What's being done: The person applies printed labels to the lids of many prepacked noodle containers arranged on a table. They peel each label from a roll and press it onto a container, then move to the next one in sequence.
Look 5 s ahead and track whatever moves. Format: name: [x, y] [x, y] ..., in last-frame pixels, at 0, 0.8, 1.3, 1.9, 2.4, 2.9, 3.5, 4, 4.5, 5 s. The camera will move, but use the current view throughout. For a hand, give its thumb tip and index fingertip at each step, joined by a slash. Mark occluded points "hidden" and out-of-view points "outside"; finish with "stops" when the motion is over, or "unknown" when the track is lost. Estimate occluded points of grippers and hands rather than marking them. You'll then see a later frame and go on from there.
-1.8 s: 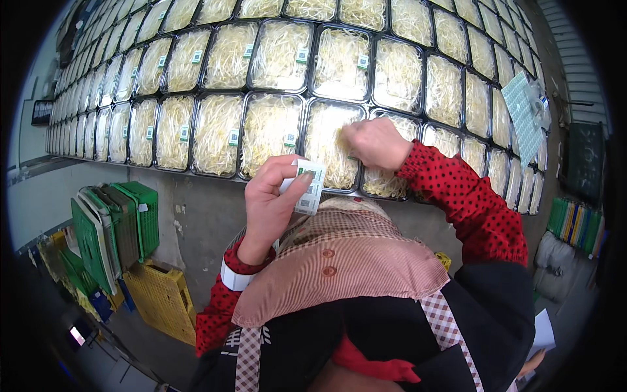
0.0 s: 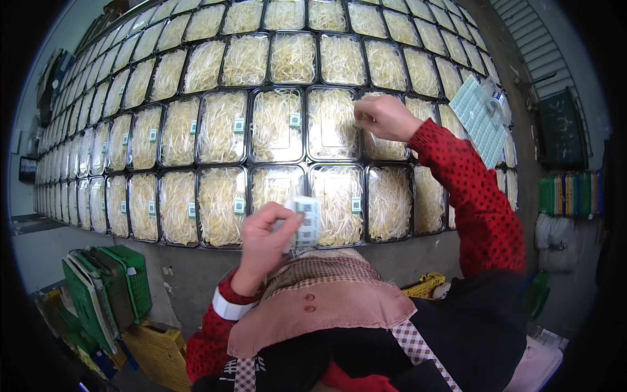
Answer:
long strip of printed labels: [305, 221] [303, 200] [257, 188] [266, 165] [248, 175] [247, 175] [230, 185] [213, 185] [175, 192] [176, 191]
left hand: [302, 221]/[298, 224] [298, 192]/[293, 194] [243, 163]/[245, 165] [271, 138]/[267, 140] [239, 146]/[236, 144] [243, 136]/[241, 139] [219, 162]/[217, 157] [212, 152]/[210, 153] [163, 171]/[161, 169] [164, 159]/[164, 158]
right hand: [358, 122]/[361, 118] [331, 107]/[330, 106] [361, 63]/[360, 60] [287, 134]/[283, 124] [314, 54]/[313, 51] [263, 131]/[259, 121] [268, 59]/[268, 54] [216, 140]/[212, 131] [223, 61]/[223, 58] [167, 143]/[168, 137]

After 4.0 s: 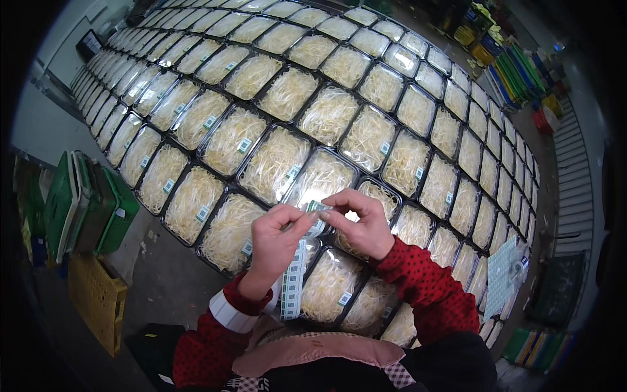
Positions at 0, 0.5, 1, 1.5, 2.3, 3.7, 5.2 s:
long strip of printed labels: [297, 253] [259, 241] [254, 234] [261, 227] [227, 211] [275, 239] [369, 290]
left hand: [310, 221]/[308, 221] [255, 211]/[252, 206] [256, 193]/[256, 192] [254, 196]/[251, 203] [236, 170]/[232, 174] [295, 190]/[291, 190] [381, 270]/[381, 267]
right hand: [324, 217]/[323, 204] [343, 119]/[344, 116] [272, 184]/[273, 175] [257, 135]/[253, 132] [248, 157]/[250, 150] [305, 195]/[304, 184] [470, 203]/[472, 198]

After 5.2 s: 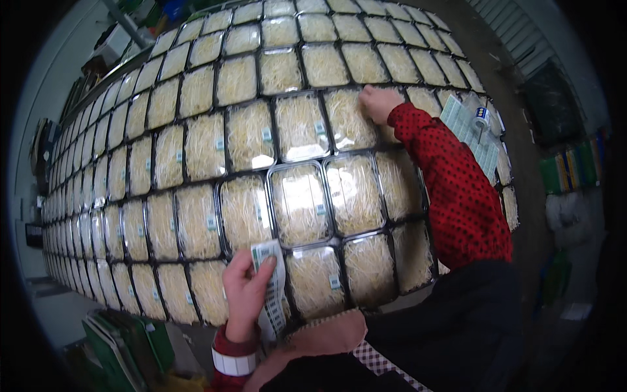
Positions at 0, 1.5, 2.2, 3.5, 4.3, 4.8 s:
long strip of printed labels: [271, 284] [417, 307] [437, 286] [425, 293] [438, 284] [425, 300]
large sheet of green labels: [470, 135] [470, 135] [470, 135] [460, 153] [441, 147] [345, 96]
blue-and-white label roll in clear plastic packaging: [482, 116] [482, 116] [475, 115] [268, 165] stops
left hand: [271, 260]/[270, 257] [417, 301]/[413, 299] [437, 280]/[435, 279] [423, 287]/[421, 287] [439, 277]/[437, 276] [424, 291]/[422, 290]
right hand: [366, 107]/[365, 101] [366, 184]/[361, 180] [484, 123]/[486, 126] [458, 132]/[463, 123] [460, 134]/[452, 127] [377, 95]/[370, 86]

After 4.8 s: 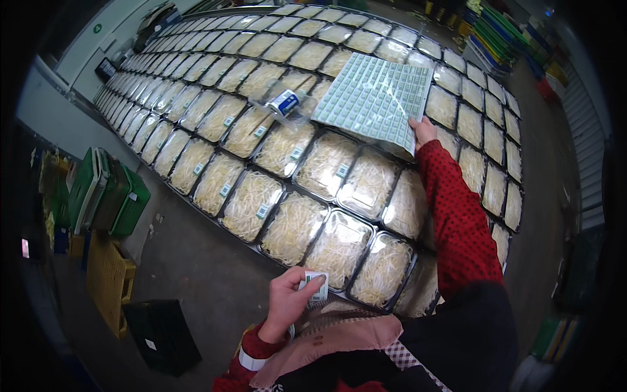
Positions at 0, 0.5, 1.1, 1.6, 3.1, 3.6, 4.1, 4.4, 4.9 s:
long strip of printed labels: [315, 289] [298, 276] [322, 273] [313, 284] [296, 285] [312, 268] [336, 292] [323, 295] [307, 318]
large sheet of green labels: [375, 101] [352, 87] [358, 98] stops
left hand: [320, 280]/[319, 278] [304, 276]/[301, 271] [324, 273]/[320, 275] [308, 291]/[307, 292] [287, 274]/[284, 275] [312, 271]/[305, 270] [329, 292]/[328, 292] [316, 276]/[316, 278] [292, 318]/[291, 319]
right hand: [408, 120]/[407, 112] [382, 98]/[388, 94] [330, 252]/[328, 250] [308, 236]/[310, 230] [336, 289]/[332, 252] [348, 289]/[343, 260] [342, 295]/[337, 282] [333, 272]/[330, 264] [359, 259]/[362, 250]

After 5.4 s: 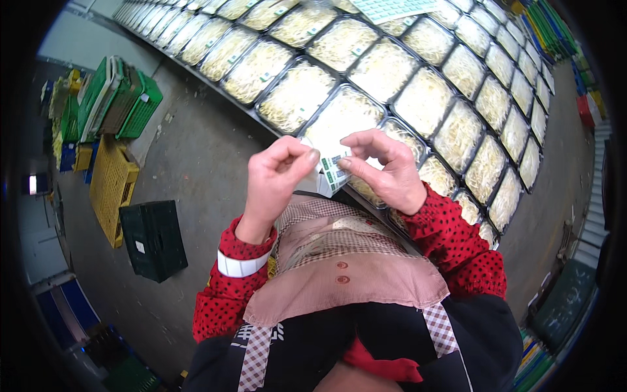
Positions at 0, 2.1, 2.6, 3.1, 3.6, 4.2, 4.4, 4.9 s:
long strip of printed labels: [331, 173] [393, 169] [401, 142] [416, 158] [418, 153] [433, 151] [446, 164] [442, 161]
left hand: [314, 162]/[313, 155] [385, 173]/[383, 172] [393, 137]/[390, 130] [414, 143]/[409, 144] [417, 148]/[417, 147] [430, 137]/[428, 142] [450, 163]/[445, 164] [442, 155]/[436, 157]
right hand: [344, 168]/[344, 148] [392, 81]/[395, 79] [417, 131]/[412, 109] [431, 141]/[429, 126] [439, 50]/[436, 46] [444, 140]/[443, 132] [476, 96]/[473, 95] [473, 77]/[477, 72]

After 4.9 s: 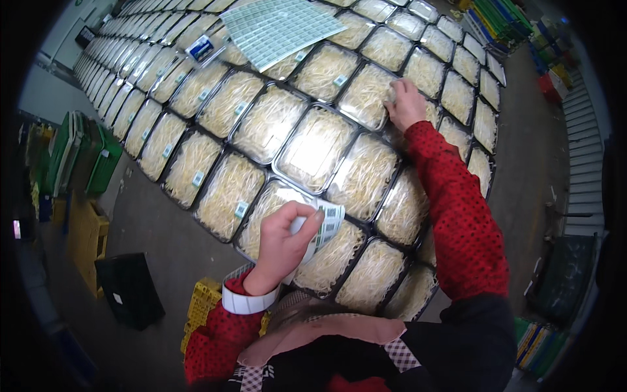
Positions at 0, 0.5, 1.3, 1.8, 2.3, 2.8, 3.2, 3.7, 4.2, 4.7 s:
long strip of printed labels: [322, 223] [314, 246] [300, 262] [338, 290] [319, 300] [326, 332] [306, 336] [315, 351] [291, 383] outside
left hand: [320, 217]/[316, 219] [311, 237]/[308, 236] [290, 252]/[289, 253] [345, 295]/[338, 293] [323, 304]/[324, 298] [330, 334]/[328, 334] [306, 333]/[305, 332] [238, 313]/[231, 306] [142, 320]/[151, 308] outside
right hand: [387, 99]/[392, 91] [330, 234]/[327, 220] [316, 254]/[312, 234] [389, 193]/[392, 191] [336, 304]/[333, 285] [347, 301]/[347, 296] [346, 260]/[353, 247] [367, 328]/[366, 317] [494, 342]/[505, 319] [335, 373]/[327, 360]

